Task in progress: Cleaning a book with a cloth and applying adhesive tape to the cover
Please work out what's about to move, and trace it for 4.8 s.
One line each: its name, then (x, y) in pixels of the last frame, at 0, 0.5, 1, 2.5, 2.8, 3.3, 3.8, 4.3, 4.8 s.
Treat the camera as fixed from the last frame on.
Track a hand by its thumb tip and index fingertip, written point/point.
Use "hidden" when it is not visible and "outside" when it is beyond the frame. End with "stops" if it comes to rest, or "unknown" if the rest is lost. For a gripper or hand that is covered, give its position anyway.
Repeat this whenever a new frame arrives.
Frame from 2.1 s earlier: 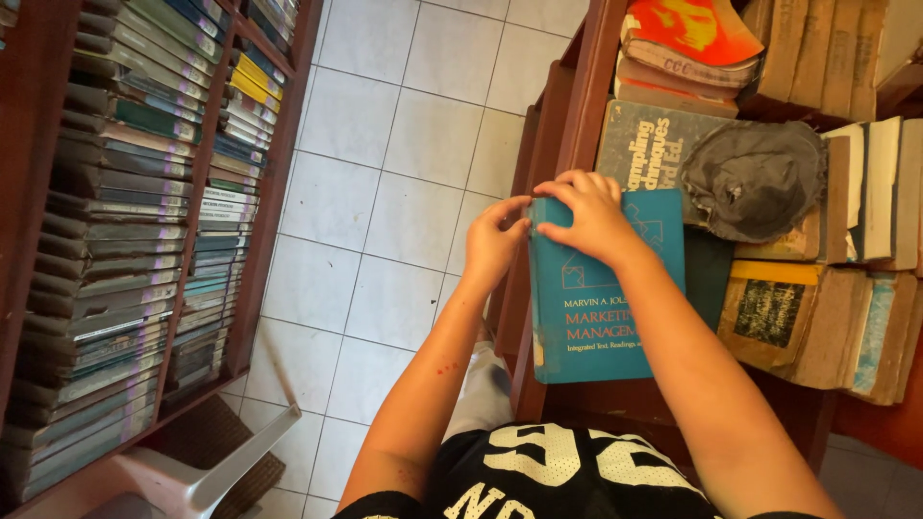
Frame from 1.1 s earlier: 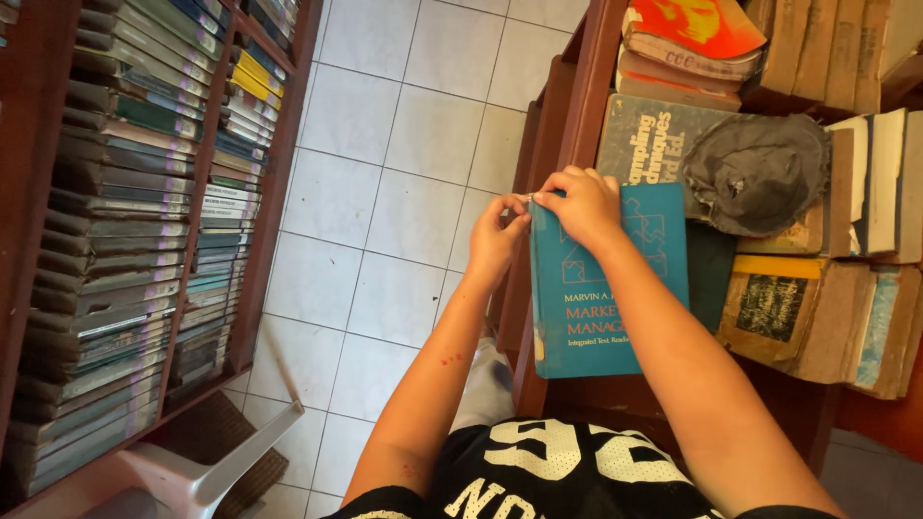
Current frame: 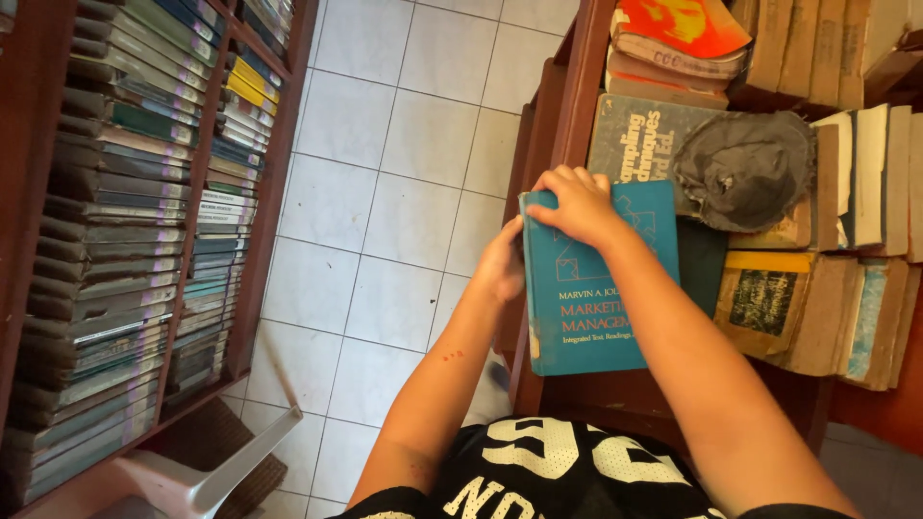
teal hardcover book: (601, 278) (601, 276) (599, 274) (633, 316) (709, 335) (827, 370) (865, 379) (847, 411) (723, 344)
left hand: (523, 213)/(532, 213) (528, 182)/(551, 199) (519, 205)/(531, 203) (556, 372)/(540, 345) (584, 374)/(582, 333) (646, 360)/(677, 321) (657, 356)/(692, 304) (613, 379)/(646, 354) (572, 366)/(602, 345)
right hand: (526, 209)/(538, 194) (531, 230)/(538, 190) (529, 196)/(536, 191) (613, 200)/(607, 190) (810, 249)/(794, 245) (865, 318)/(874, 321) (860, 325)/(862, 315) (825, 373)/(841, 346) (694, 397)/(697, 376)

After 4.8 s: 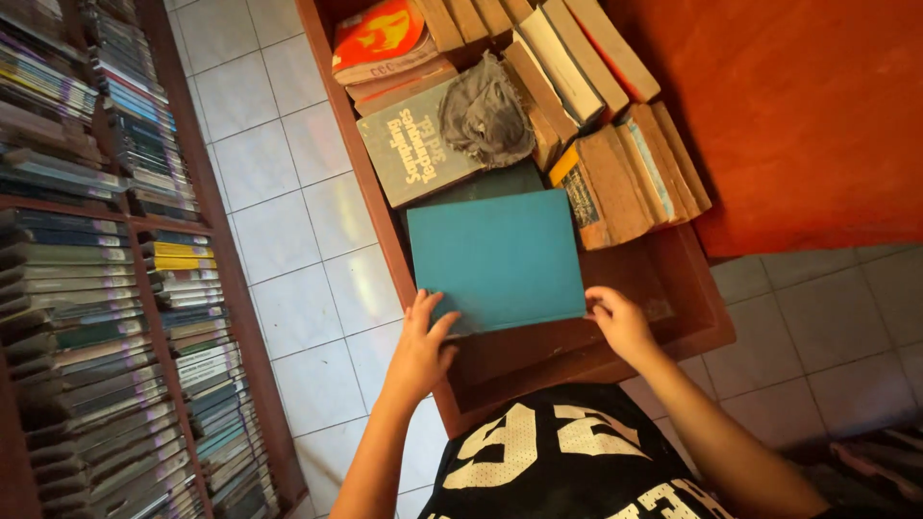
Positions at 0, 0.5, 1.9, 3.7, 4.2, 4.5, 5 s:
teal hardcover book: (498, 262) (489, 244) (510, 246) stops
piece of clear tape: hidden hidden hidden hidden (647, 345) (620, 329) (588, 338)
left hand: (447, 342)/(454, 312) (412, 350)/(414, 342) outside (920, 392)/(906, 381) (640, 358)/(642, 345) (607, 341)/(612, 329) (580, 332)/(577, 331)
right hand: (596, 309)/(588, 289) (588, 277)/(577, 246) outside unknown

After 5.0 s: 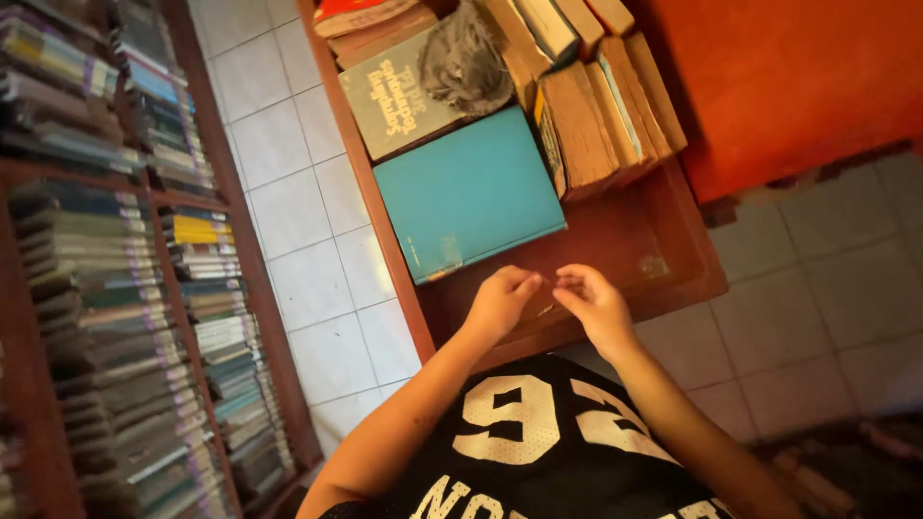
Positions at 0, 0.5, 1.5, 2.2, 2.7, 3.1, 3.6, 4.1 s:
piece of clear tape: (549, 283) (549, 246) (548, 232) (550, 228) (555, 225) (549, 220) stops
left hand: (543, 278)/(543, 278) (553, 236)/(541, 217) (556, 220)/(549, 217) (558, 221)/(551, 215) (557, 220)/(551, 214) (550, 222)/(547, 210) (560, 217)/(538, 178) (549, 201)/(544, 186)
right hand: (553, 294)/(562, 269) (559, 245)/(558, 245) (558, 234)/(558, 237) (556, 230)/(557, 231) (552, 228)/(553, 231) (535, 237)/(542, 226) (557, 229)/(547, 227) (550, 231)/(548, 231)

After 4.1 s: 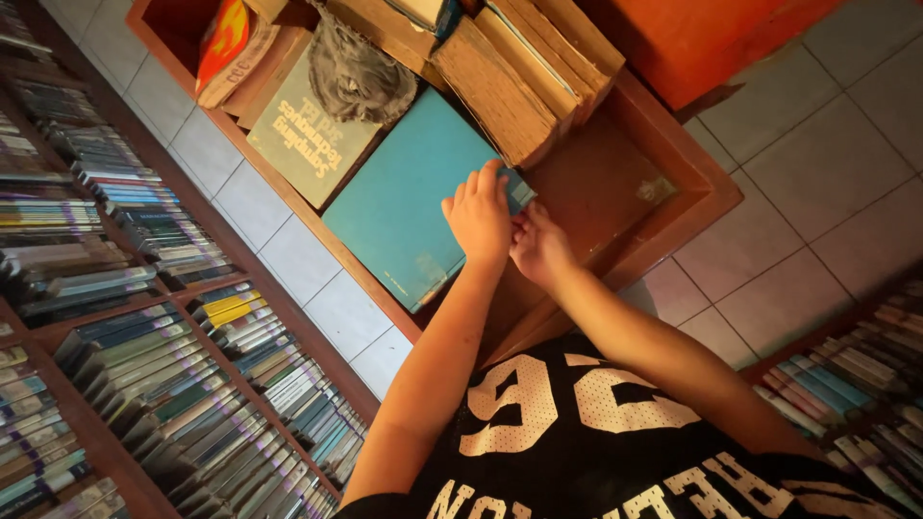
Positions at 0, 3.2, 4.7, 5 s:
piece of clear tape: hidden outside (560, 259) (495, 305)
left hand: (509, 180)/(497, 168) outside (556, 271)/(567, 265) (488, 313)/(500, 308)
right hand: (530, 202)/(528, 204) outside outside/(892, 13) (561, 282)/(550, 268)

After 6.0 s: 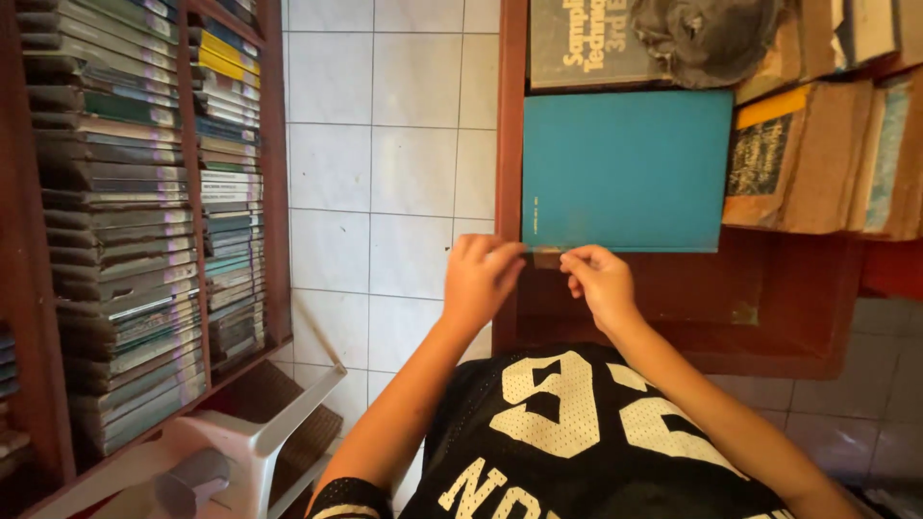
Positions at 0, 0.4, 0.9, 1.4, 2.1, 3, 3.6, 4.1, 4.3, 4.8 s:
left hand: (521, 262)/(523, 247) (530, 271)/(536, 248) (528, 268)/(533, 243) (536, 271)/(541, 243) stops
right hand: (564, 257)/(566, 259) (562, 254)/(565, 258) (565, 256)/(565, 257) (564, 253)/(565, 254) (561, 259)/(579, 242) (583, 259)/(579, 259) (566, 259)/(569, 258) (567, 254)/(571, 258) (567, 253)/(571, 260) (559, 259)/(547, 244)

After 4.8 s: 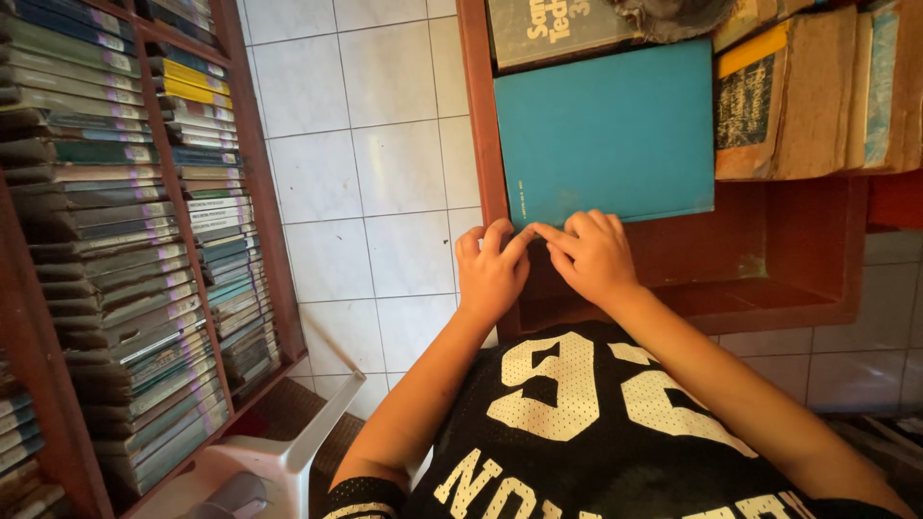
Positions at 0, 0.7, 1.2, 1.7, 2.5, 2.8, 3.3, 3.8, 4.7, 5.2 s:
left hand: (522, 247)/(532, 230) (541, 264)/(537, 234) (534, 254)/(531, 233) (529, 243)/(525, 236) (528, 234)/(527, 235) (526, 239)/(527, 233) (530, 246)/(528, 238) outside outside outside
right hand: (553, 240)/(539, 227) (578, 238)/(564, 229) (557, 240)/(546, 231) (572, 234)/(562, 233) (559, 241)/(572, 215) (583, 243)/(590, 218) outside/(904, 300) unknown

